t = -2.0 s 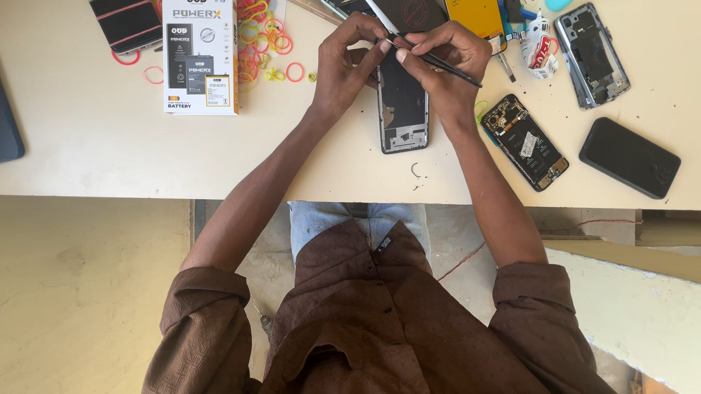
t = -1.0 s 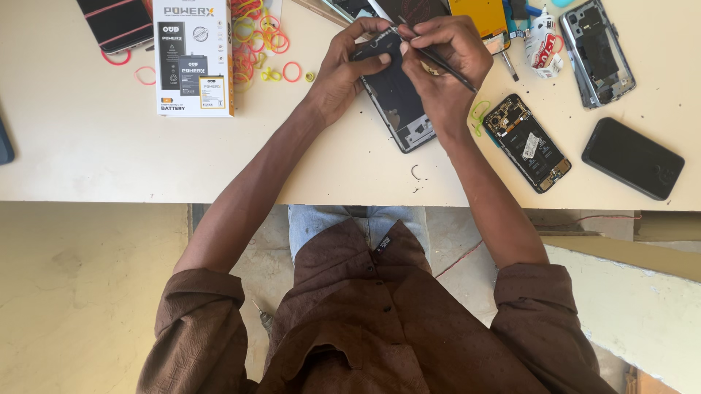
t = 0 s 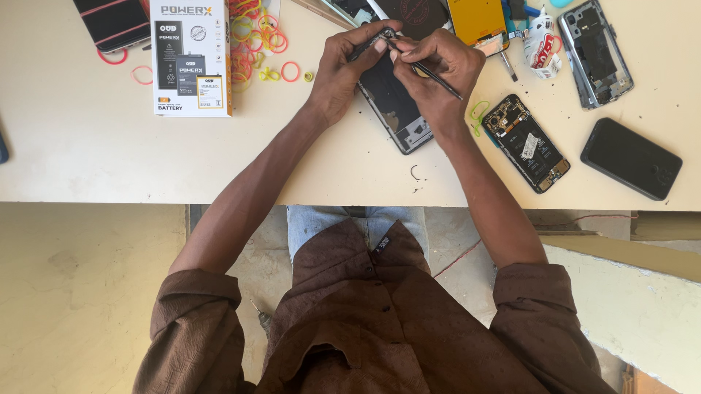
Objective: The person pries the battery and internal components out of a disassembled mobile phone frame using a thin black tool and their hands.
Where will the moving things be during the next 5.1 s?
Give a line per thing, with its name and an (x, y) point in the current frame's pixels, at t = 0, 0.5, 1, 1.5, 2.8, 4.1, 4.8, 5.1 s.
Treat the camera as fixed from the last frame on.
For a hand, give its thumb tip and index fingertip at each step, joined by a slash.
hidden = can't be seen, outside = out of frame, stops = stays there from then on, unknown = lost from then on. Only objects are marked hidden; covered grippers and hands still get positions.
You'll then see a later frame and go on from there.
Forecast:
disassembled phone frame with black panel and silver end: (392, 92) (389, 92) (393, 90) (387, 90) (388, 90) (391, 108) (382, 119) (382, 116)
thin black tweezers: (426, 71) (407, 80) (423, 72) (409, 79) (416, 77) (429, 68) (437, 78) (431, 76)
left hand: (385, 47)/(399, 27) (383, 44)/(393, 24) (386, 45)/(397, 23) (380, 39)/(392, 23) (383, 44)/(393, 27) (397, 70)/(396, 6) (398, 84)/(416, 36) (396, 75)/(407, 29)
right hand: (394, 52)/(406, 60) (387, 60)/(396, 61) (394, 52)/(404, 56) (386, 59)/(396, 62) (389, 57)/(399, 63) (396, 43)/(396, 31) (412, 66)/(407, 54) (414, 58)/(413, 55)

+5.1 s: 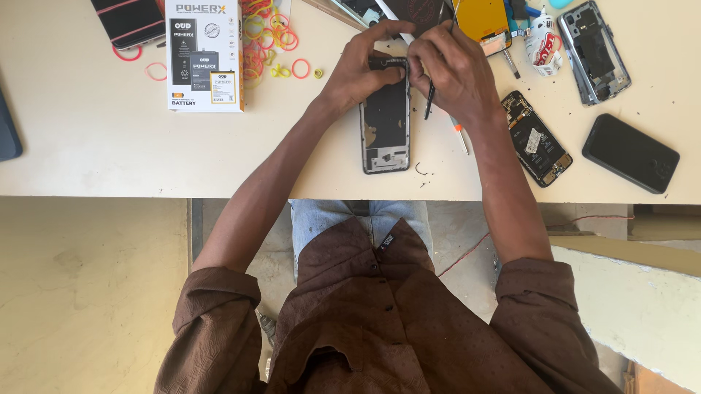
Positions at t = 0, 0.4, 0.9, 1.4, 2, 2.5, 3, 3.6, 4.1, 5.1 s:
disassembled phone frame with black panel and silver end: (386, 115) (387, 110) (392, 104) (394, 91) (395, 93) (393, 93) (392, 91) (395, 93) (392, 88) (389, 96)
thin black tweezers: (435, 77) (445, 66) (467, 59) (427, 68) (432, 66) (421, 76) (418, 75) (423, 69) (416, 72) (430, 62)
left hand: (400, 75)/(412, 29) (400, 72)/(400, 45) (401, 61)/(391, 40) (392, 48)/(390, 27) (393, 48)/(392, 32) (391, 43)/(388, 33) (391, 42)/(387, 34) (388, 43)/(386, 33) (386, 40)/(382, 33) (388, 46)/(386, 36)
right hand: (418, 59)/(417, 55) (430, 54)/(429, 54) (496, 47)/(461, 31) (403, 59)/(410, 56) (405, 54)/(415, 56) (397, 55)/(407, 60) (397, 51)/(408, 58) (398, 54)/(406, 57) (395, 49)/(407, 57) (396, 51)/(412, 57)

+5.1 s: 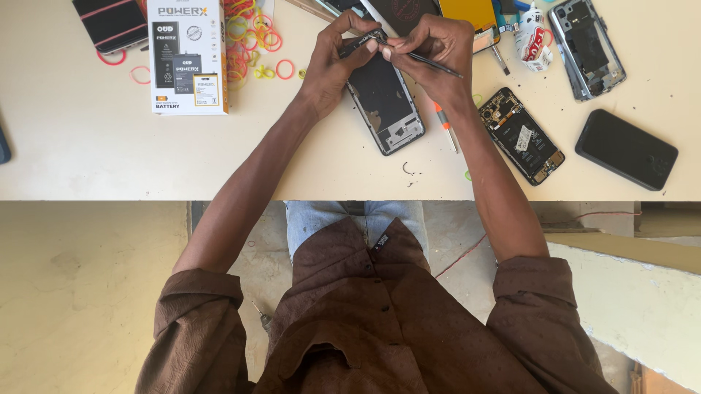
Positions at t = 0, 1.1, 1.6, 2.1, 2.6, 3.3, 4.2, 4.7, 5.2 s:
disassembled phone frame with black panel and silver end: (380, 94) (380, 89) (381, 89) (382, 86) (384, 84) (386, 91) (408, 94) (390, 62) (388, 35)
thin black tweezers: (421, 58) (396, 77) (401, 76) (432, 52) (426, 49) (436, 49) (454, 53) (429, 63) (384, 99)
left hand: (377, 43)/(375, 33) (375, 38)/(370, 31) (378, 40)/(374, 29) (376, 36)/(373, 20) (380, 37)/(380, 3) (380, 48)/(373, 50) (343, 10)/(423, 50) (305, 1)/(399, 12) outside
right hand: (386, 47)/(402, 53) (378, 55)/(388, 59) (383, 49)/(393, 56) (402, 31)/(417, 30) (395, 42)/(412, 34) (409, 41)/(417, 38) (413, 54)/(416, 49) (381, 52)/(394, 54) (355, 92)/(362, 85)

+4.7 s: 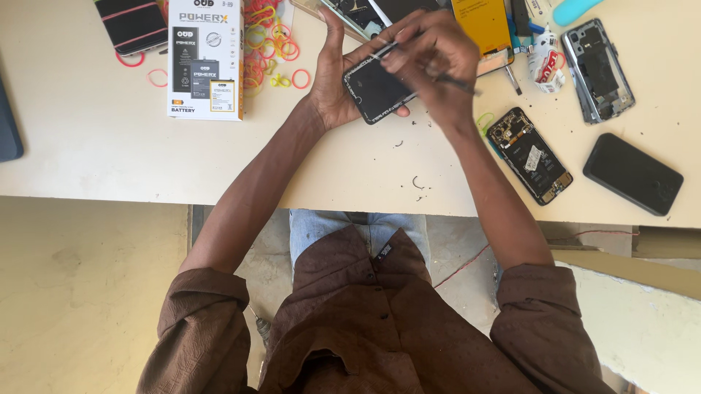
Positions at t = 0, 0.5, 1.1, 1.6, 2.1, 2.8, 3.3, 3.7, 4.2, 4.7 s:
disassembled phone frame with black panel and silver end: (399, 72) (399, 47) (403, 47) (403, 49) (391, 38) (395, 65) (383, 80) (383, 81) (379, 91) (377, 96)
thin black tweezers: (438, 74) (393, 108) (396, 107) (394, 108) (372, 116) (474, 50) (439, 69) (438, 70) (429, 74) (430, 72)
left hand: (320, 11)/(409, 25) (298, 8)/(395, 1) (299, 8)/(399, 2) (305, 11)/(400, 4) (300, 16)/outside (371, 41)/(402, 14) (375, 39)/(408, 6) (370, 37)/(403, 10) (381, 37)/(404, 29) (383, 37)/(403, 35)
right hand: (393, 62)/(405, 65) (364, 100)/(372, 93) (362, 95)/(372, 93) (362, 94)/(370, 94) (351, 91)/(361, 98) (428, 31)/(443, 25) (411, 50)/(422, 47) (409, 47)/(421, 45) (402, 51)/(413, 59) (401, 52)/(411, 59)

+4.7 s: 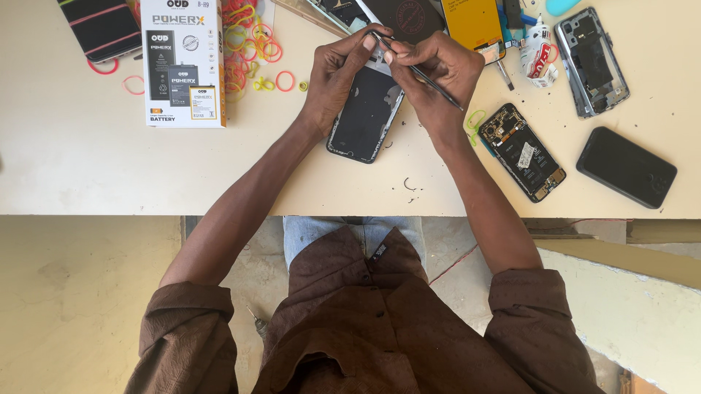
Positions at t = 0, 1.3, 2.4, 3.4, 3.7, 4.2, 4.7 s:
disassembled phone frame with black panel and silver end: (367, 101) (368, 100) (370, 106) (376, 112) (375, 112) (376, 109) (377, 105)
thin black tweezers: (422, 74) (421, 79) (432, 66) (444, 57) (446, 53) (445, 51) (441, 49)
left hand: (371, 39)/(393, 35) (372, 41)/(393, 34) (375, 46)/(395, 41) (383, 56)/(392, 38) (383, 55)/(376, 49) (382, 52)/(371, 49) (379, 51)/(370, 48)
right hand: (391, 54)/(402, 62) (392, 58)/(404, 64) (392, 53)/(408, 58) (401, 58)/(420, 54) (407, 53)/(423, 48) stops

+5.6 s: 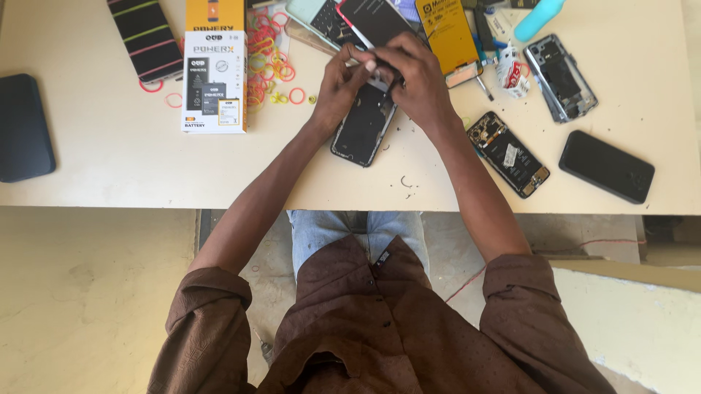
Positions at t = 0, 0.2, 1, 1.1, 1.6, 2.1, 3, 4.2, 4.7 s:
thin black tweezers: (390, 70) (394, 82) (404, 79) (404, 81) (399, 85) (407, 80) (412, 75) (416, 72) (422, 73)
left hand: (373, 63)/(371, 63) (375, 71)/(374, 69) (375, 88)/(375, 59) (378, 83)/(381, 53) (380, 82)/(375, 65) (383, 82)/(378, 66) (383, 80)/(379, 56) (385, 83)/(376, 67) (385, 84)/(378, 71)
right hand: (383, 69)/(374, 49) (386, 74)/(377, 58) (383, 78)/(386, 72) (384, 75)/(384, 71) (381, 70)/(383, 66) (387, 67)/(388, 65) (391, 65)/(396, 64) (395, 62)/(395, 63) (401, 62)/(403, 62)

